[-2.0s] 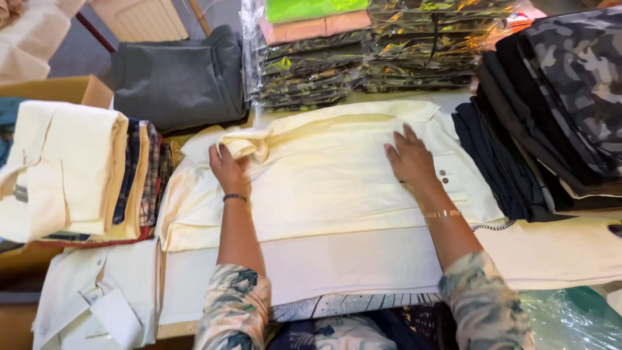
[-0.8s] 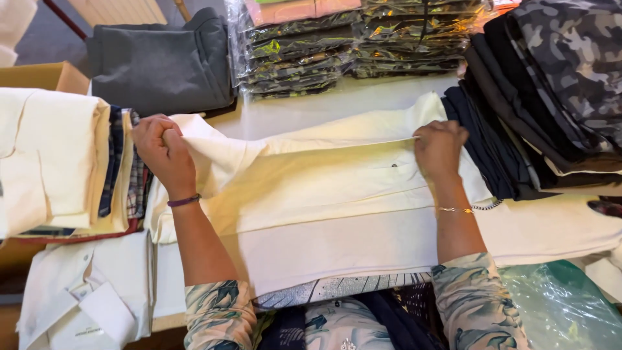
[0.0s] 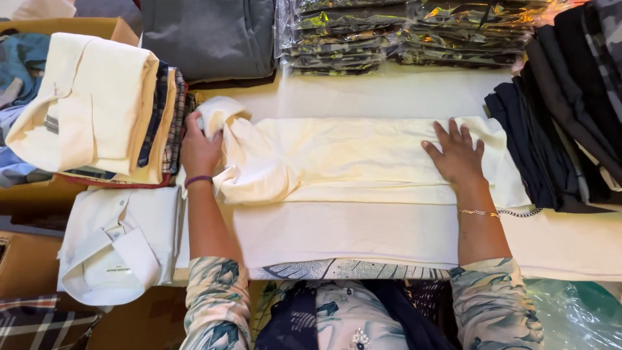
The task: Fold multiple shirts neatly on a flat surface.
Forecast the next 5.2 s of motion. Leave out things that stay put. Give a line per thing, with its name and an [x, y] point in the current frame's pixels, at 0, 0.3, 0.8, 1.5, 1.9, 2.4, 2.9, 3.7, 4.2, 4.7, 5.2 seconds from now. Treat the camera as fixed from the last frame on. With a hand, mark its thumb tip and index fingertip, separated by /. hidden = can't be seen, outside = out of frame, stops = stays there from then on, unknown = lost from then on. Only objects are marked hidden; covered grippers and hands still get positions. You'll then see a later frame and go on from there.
cream button-up shirt with black label: [350, 160] [350, 164] [354, 164] [343, 157] [342, 156] [347, 159] [347, 157] [336, 154] [338, 157] [339, 156] [343, 159]
left hand: [223, 131]/[199, 114] [202, 117]/[195, 115] [219, 111]/[197, 103] [210, 109]/[213, 105] [209, 111]/[213, 107] [220, 118]/[221, 108] [222, 117]/[211, 102] [212, 115]/[211, 104] [208, 118]/[211, 110] [208, 114]/[204, 108] [294, 135]/[281, 113]
right hand: [422, 145]/[435, 124] [424, 145]/[437, 125] [469, 126]/[470, 114] [486, 109]/[486, 113] [493, 110]/[508, 113] [341, 140]/[343, 117] [433, 145]/[449, 118] [453, 176]/[451, 164] [404, 131]/[417, 111] [448, 125]/[472, 112] [396, 138]/[406, 116]

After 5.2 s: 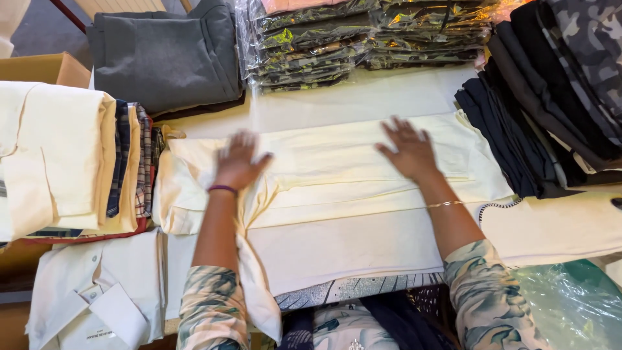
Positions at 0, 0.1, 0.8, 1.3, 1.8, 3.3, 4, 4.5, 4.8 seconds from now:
cream button-up shirt with black label: [326, 173] [327, 175] [327, 171] [331, 184] [341, 178] [322, 170] [319, 172] [315, 174] [327, 173]
left hand: [272, 156]/[255, 134] [230, 151]/[208, 137] [243, 305]/[275, 270] [263, 186]/[268, 163] [211, 186]/[217, 170] [200, 151]/[205, 141] [306, 156]/[298, 132] [234, 148]/[211, 132] [317, 166]/[307, 138]
right hand: [376, 146]/[382, 123] [407, 135]/[420, 115] [426, 130]/[441, 113] [397, 150]/[366, 121] [364, 225]/[359, 197] [439, 129]/[448, 118] [360, 154]/[367, 131] [418, 129]/[436, 115] [347, 167]/[351, 141]

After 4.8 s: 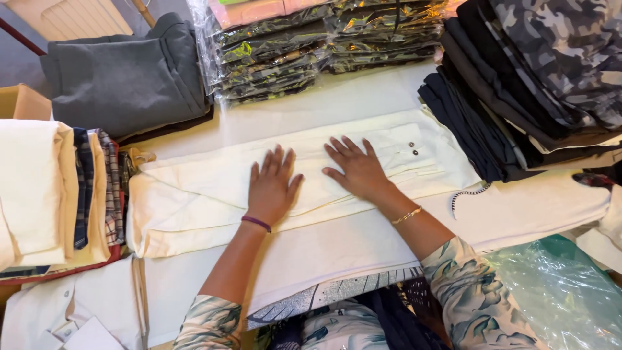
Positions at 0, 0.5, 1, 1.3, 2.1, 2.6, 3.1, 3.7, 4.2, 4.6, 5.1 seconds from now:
cream button-up shirt with black label: [306, 180] [304, 180] [313, 178] [307, 186] [307, 186] [308, 181] [252, 193] [246, 194] [244, 189] [285, 181] [287, 181]
left hand: [296, 173]/[283, 146] [205, 169]/[182, 155] [229, 164]/[207, 147] [276, 184]/[248, 147] [337, 228]/[332, 184] [295, 170]/[302, 146] [252, 183]/[245, 156] [281, 171]/[264, 148] [275, 168]/[259, 148] [300, 168]/[281, 145] [296, 161]/[282, 143]
right hand: [325, 171]/[327, 145] [382, 136]/[394, 117] [371, 143]/[378, 124] [380, 143]/[384, 124] [378, 188]/[383, 173] [362, 154]/[363, 137] [289, 175]/[292, 151] [315, 165]/[326, 125] [316, 167]/[311, 129] [368, 154]/[368, 133] [312, 147]/[314, 130]

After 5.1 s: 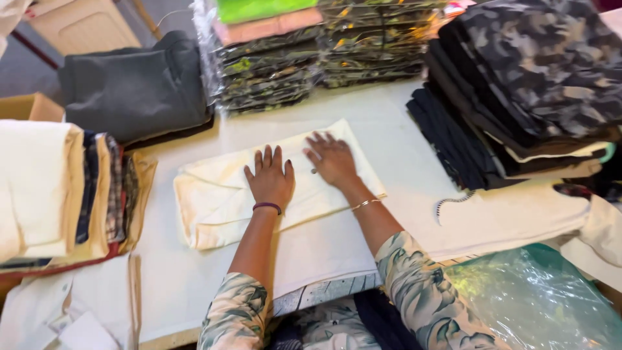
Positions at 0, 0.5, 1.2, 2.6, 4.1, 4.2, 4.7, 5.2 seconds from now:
cream button-up shirt with black label: [282, 185] [284, 183] [262, 178] [232, 194] [292, 184] [292, 184] [287, 183] [293, 183]
left hand: [290, 166]/[278, 149] [290, 162]/[274, 148] [285, 174]/[270, 157] [275, 247]/[248, 196] [279, 242]/[276, 204] [262, 233]/[265, 210] [257, 241]/[257, 199] [279, 162]/[275, 142]
right hand: [306, 153]/[308, 138] [354, 156]/[376, 133] [308, 137]/[299, 113] [270, 202]/[278, 160] [336, 213]/[329, 178] [346, 221]/[332, 189] [341, 220]/[335, 208] [283, 161]/[279, 144]

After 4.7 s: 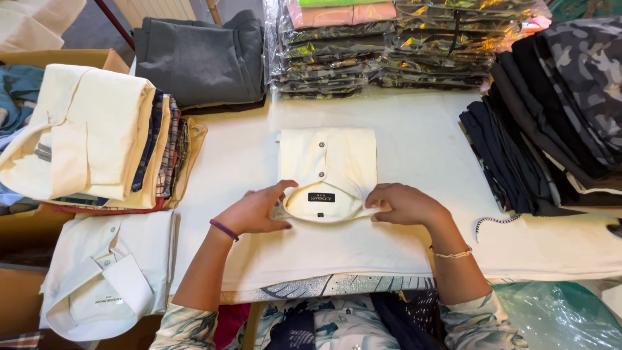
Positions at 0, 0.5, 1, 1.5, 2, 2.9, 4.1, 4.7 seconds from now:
left hand: [289, 226]/[296, 186] [318, 155]/[317, 136] [320, 156]/[306, 136] [313, 165]/[302, 142] [298, 162]/[269, 153] [299, 169]/[285, 136] [315, 149]/[300, 128] [298, 169]/[281, 168]
right hand: [374, 221]/[370, 208] [323, 154]/[321, 137] [345, 149]/[355, 130] [351, 175]/[360, 151] [353, 177]/[381, 149] [362, 171]/[376, 134] [343, 162]/[352, 139] [360, 203]/[355, 181]

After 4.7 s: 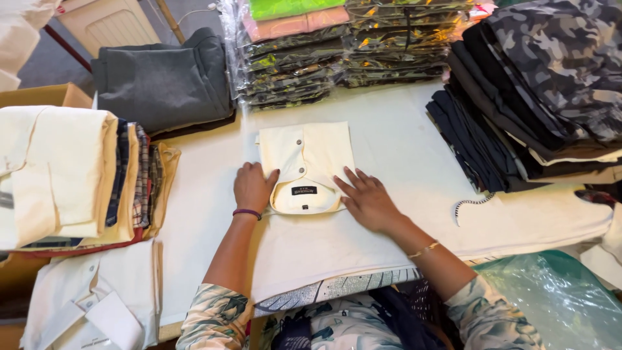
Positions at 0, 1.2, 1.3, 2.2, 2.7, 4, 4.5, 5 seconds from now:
cream button-up shirt with black label: [305, 167] [296, 183] [284, 205] [1, 306] [74, 312] [79, 318] stops
left hand: [277, 172]/[260, 173] [292, 208]/[281, 197] [278, 218]/[270, 203] outside outside unknown
right hand: [342, 199]/[335, 177] [319, 218]/[311, 196] [330, 179]/[325, 162] [345, 171]/[341, 154] [346, 176]/[341, 157] [351, 178]/[346, 160] [346, 179]/[342, 162] [356, 165]/[350, 154]

